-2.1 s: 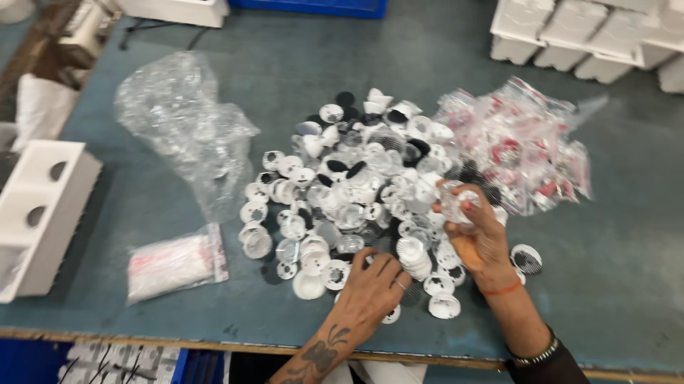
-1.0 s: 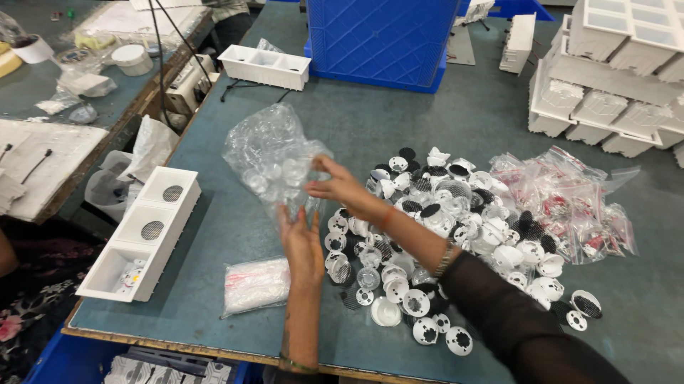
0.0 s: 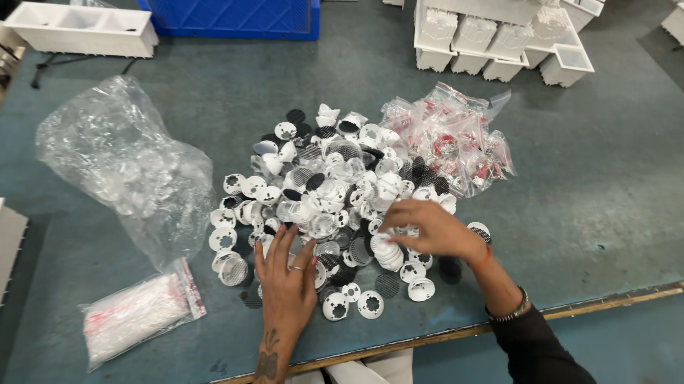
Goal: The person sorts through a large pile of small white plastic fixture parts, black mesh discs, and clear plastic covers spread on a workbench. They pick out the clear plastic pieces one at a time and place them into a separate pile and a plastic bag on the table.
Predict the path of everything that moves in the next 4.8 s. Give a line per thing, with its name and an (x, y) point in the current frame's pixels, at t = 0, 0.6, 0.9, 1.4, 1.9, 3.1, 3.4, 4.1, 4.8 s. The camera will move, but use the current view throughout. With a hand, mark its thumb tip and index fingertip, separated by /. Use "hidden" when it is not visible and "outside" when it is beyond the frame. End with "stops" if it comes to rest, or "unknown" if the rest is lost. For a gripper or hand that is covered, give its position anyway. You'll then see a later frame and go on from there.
second handful of clear plastic lenses: hidden hidden hidden hidden hidden (270, 303) (273, 304) (315, 276) (277, 290)
stack of white plastic cups: (387, 251) (410, 239) (414, 241) (415, 240) (412, 238) (415, 234) (415, 234) hidden hidden
left hand: (313, 261)/(315, 241) (342, 301)/(345, 282) (351, 306)/(352, 287) (324, 318)/(322, 302) (317, 311)/(308, 296) (259, 306)/(270, 287) (267, 297)/(281, 288) (329, 285)/(323, 266) (276, 289)/(280, 280)
right hand: (390, 242)/(382, 232) (425, 254)/(417, 243) (411, 259)/(415, 235) (415, 250)/(414, 240) (418, 239)/(413, 230) (384, 276)/(383, 273) (332, 289)/(319, 279) (381, 242)/(375, 233) (336, 266)/(330, 243)

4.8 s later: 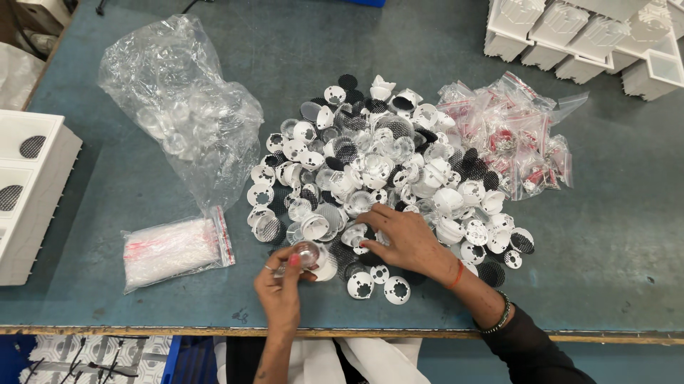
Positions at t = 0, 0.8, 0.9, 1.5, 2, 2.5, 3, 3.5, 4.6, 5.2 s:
second handful of clear plastic lenses: (299, 257) (301, 254) (300, 262) (389, 244) (388, 246) (216, 144) stops
left hand: (297, 256)/(302, 249) (272, 257)/(292, 232) (280, 256)/(294, 232) (353, 224)/(370, 203) (371, 223)/(375, 210) (187, 141)/(195, 123) (204, 142)/(185, 135) (338, 233)/(334, 206) (364, 243)/(379, 218) (374, 233)/(375, 214)
right hand: (361, 246)/(358, 222) (372, 229)/(363, 210) (384, 215)/(368, 203) (413, 231)/(382, 211) (395, 248)/(399, 243) (390, 230)/(389, 219) (407, 188)/(401, 177) (364, 226)/(355, 200) (395, 207)/(384, 187) (391, 216)/(386, 193)

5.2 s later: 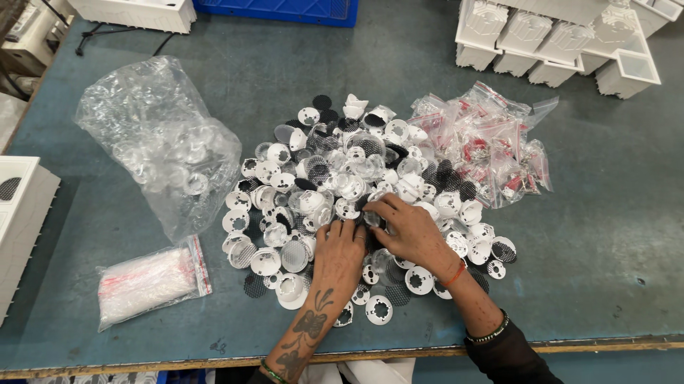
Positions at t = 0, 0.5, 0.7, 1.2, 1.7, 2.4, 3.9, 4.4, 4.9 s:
third handful of clear plastic lenses: hidden hidden hidden (309, 235) (247, 278) (305, 249) (242, 223) (217, 274) (259, 268)
small bunch of clear plastic lenses: (373, 215) (375, 209) (380, 206) (417, 201) (393, 220) (376, 239) stops
left hand: (360, 249)/(360, 230) (356, 245)/(358, 232) (368, 251)/(357, 234) (294, 234)/(318, 227) (254, 259)/(261, 267) (307, 263)/(302, 232) (234, 218)/(249, 199) (238, 267)/(237, 256) (269, 264)/(265, 247)
right hand: (374, 231)/(367, 209) (374, 226)/(369, 203) (378, 221)/(373, 196) (431, 190)/(408, 181) (391, 211)/(389, 205) (356, 242)/(352, 233) stops

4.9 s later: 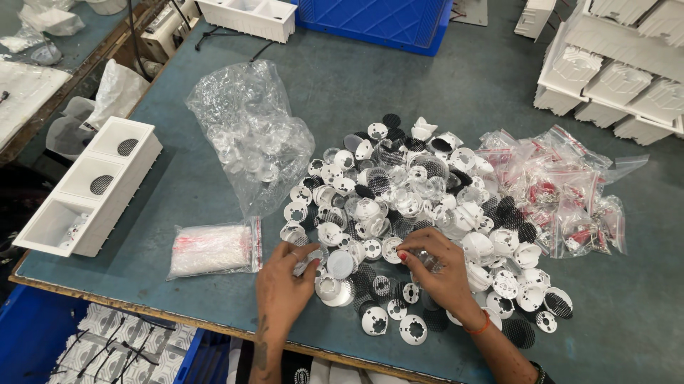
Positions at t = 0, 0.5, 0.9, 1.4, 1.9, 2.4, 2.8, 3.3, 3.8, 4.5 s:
third handful of clear plastic lenses: (307, 262) (313, 257) (309, 260) (335, 271) (341, 275) (344, 279) (354, 278) (393, 296) (391, 293) (387, 292)
small bunch of clear plastic lenses: (421, 259) (421, 260) (420, 261) (404, 274) (410, 273) (416, 271) (428, 285) (421, 297) hidden hidden
left hand: (317, 261)/(316, 244) (325, 267)/(310, 240) (330, 262)/(322, 244) (312, 247)/(336, 242) (317, 250)/(346, 246) (326, 251)/(358, 255) (334, 253)/(367, 258) (371, 267)/(421, 270) (364, 268)/(397, 263) (359, 269)/(393, 259)
right hand: (403, 255)/(400, 248) (402, 257)/(399, 250) (400, 261)/(397, 252) (391, 287)/(375, 274) (396, 276)/(380, 257) (403, 269)/(385, 248) (413, 269)/(406, 256) (394, 298)/(394, 288) (382, 319)/(384, 286) (379, 345)/(373, 287)

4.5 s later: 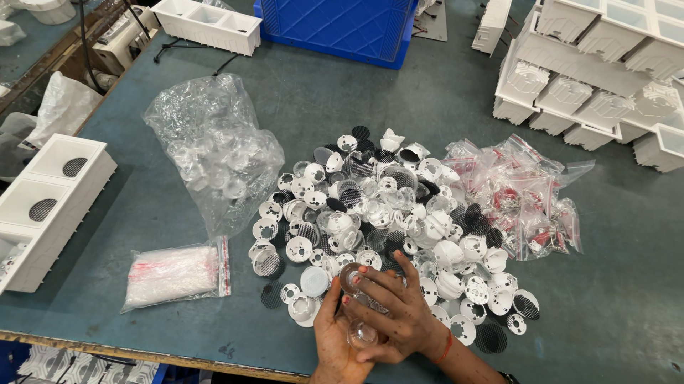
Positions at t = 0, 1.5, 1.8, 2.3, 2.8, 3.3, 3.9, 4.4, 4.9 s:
third handful of clear plastic lenses: (363, 305) (334, 293) (339, 299) (374, 308) hidden hidden hidden (410, 259) (409, 266)
left hand: (335, 283)/(368, 270) (314, 267)/(332, 262) (321, 270)/(340, 266) (362, 277)/(379, 267) (394, 254)/(387, 218) (458, 280)/(417, 222) (456, 288)/(423, 230) (434, 280)/(418, 243) (377, 259)/(389, 243)
right hand: (358, 361)/(349, 301) (366, 345)/(357, 309) (360, 347)/(355, 313) (377, 329)/(360, 295) (412, 277)/(387, 240) (421, 246)/(387, 236) (432, 244)/(396, 241) (435, 248)/(404, 242) (425, 275)/(403, 256)

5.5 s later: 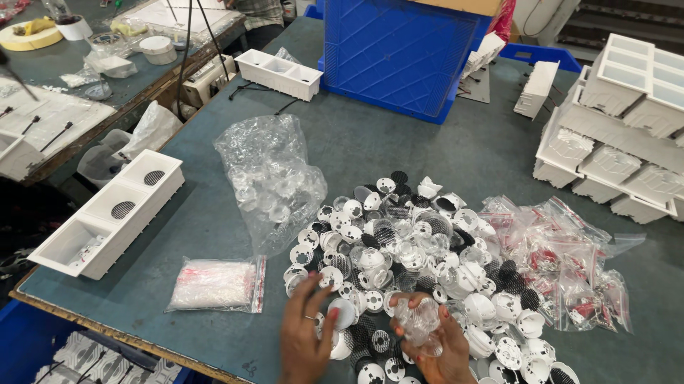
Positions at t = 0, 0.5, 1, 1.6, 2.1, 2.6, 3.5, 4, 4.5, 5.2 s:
third handful of clear plastic lenses: (418, 323) (402, 340) (401, 330) (387, 334) (380, 333) (286, 211) (275, 187) (272, 204) stops
left hand: (331, 308)/(328, 287) (323, 299)/(314, 274) (354, 338)/(355, 310) (357, 319)/(386, 307) (355, 310)/(379, 302) (262, 205)/(270, 190) (253, 173)/(260, 164) (379, 264)/(392, 230) (384, 259)/(407, 241) (355, 217)/(358, 207)
right hand: (446, 304)/(412, 306) (429, 322)/(398, 329) (427, 321)/(396, 315) (368, 365)/(370, 333) (371, 346)/(370, 337) (367, 354)/(369, 328) (362, 337)/(357, 325) (430, 288)/(429, 270) (433, 288)/(435, 260) (444, 287)/(444, 255)

